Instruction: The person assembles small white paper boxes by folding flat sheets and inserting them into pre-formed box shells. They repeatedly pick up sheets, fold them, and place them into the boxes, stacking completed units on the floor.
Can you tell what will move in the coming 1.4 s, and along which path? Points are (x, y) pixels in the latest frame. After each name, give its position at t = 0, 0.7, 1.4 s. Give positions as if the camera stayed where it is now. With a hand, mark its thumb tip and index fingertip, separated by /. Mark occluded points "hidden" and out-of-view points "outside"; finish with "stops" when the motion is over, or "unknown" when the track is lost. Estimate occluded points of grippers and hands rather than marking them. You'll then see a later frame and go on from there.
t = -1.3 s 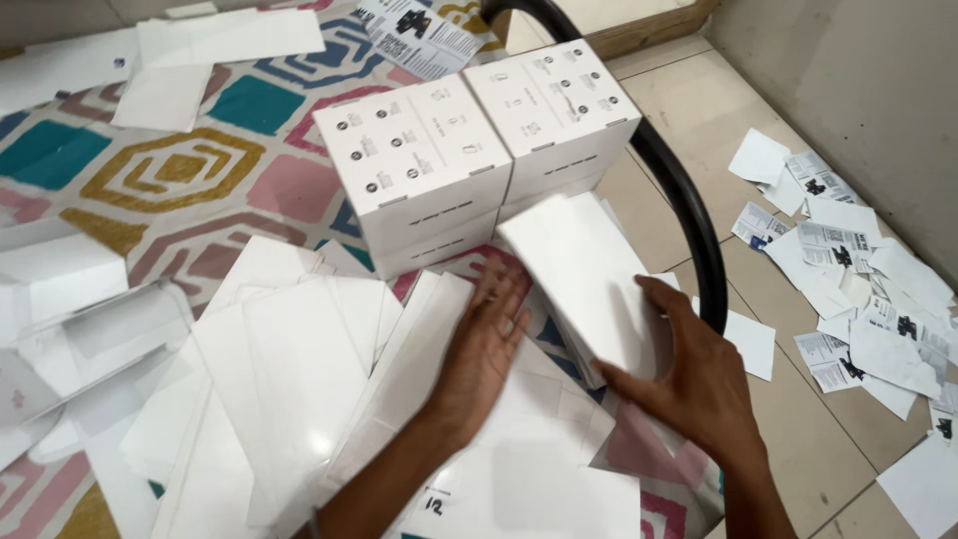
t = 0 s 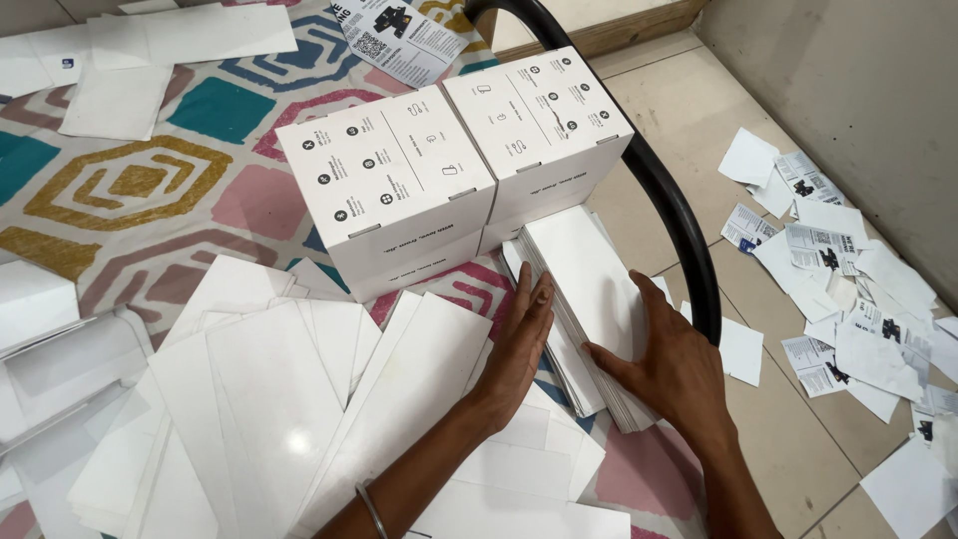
stack of folded white sheets: (596, 311) (591, 311) (591, 336)
left hand: (542, 298)/(523, 266) (557, 306)/(529, 266) outside/(436, 474)
right hand: (586, 355)/(642, 278) (580, 352)/(629, 274) outside/(461, 475)

